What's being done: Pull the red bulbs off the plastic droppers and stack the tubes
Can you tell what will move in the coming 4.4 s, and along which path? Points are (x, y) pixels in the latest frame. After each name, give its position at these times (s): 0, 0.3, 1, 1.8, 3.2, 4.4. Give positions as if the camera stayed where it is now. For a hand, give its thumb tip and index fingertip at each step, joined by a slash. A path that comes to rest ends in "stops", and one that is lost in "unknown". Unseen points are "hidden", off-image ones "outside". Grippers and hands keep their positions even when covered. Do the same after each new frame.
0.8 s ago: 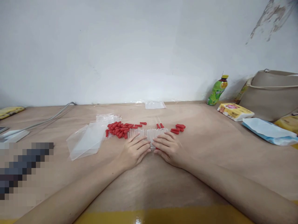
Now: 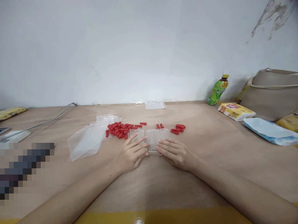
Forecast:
clear plastic dropper tube: (152, 152) (140, 133) (146, 137) hidden hidden hidden
clear plastic dropper tube: (159, 119) (159, 119) (159, 119) (159, 119) (152, 148) (142, 140)
red rubber bulb: (162, 126) (162, 126) (162, 126) (162, 126) hidden (172, 130)
left hand: (144, 151)/(147, 152) (136, 137)/(138, 135) (152, 143)/(149, 138) (138, 146)/(140, 138) (148, 149)/(151, 145) (136, 143)/(140, 141)
right hand: (164, 153)/(157, 150) (180, 127)/(178, 122) (183, 124)/(183, 121) (169, 121)/(170, 124) (158, 149)/(154, 145) (171, 143)/(166, 140)

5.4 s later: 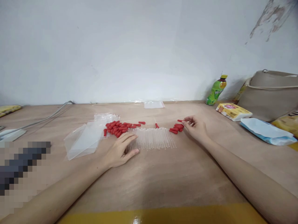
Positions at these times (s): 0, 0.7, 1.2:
right hand: (183, 122)/(184, 120) (179, 116)/(178, 120) (156, 126)/(159, 125)

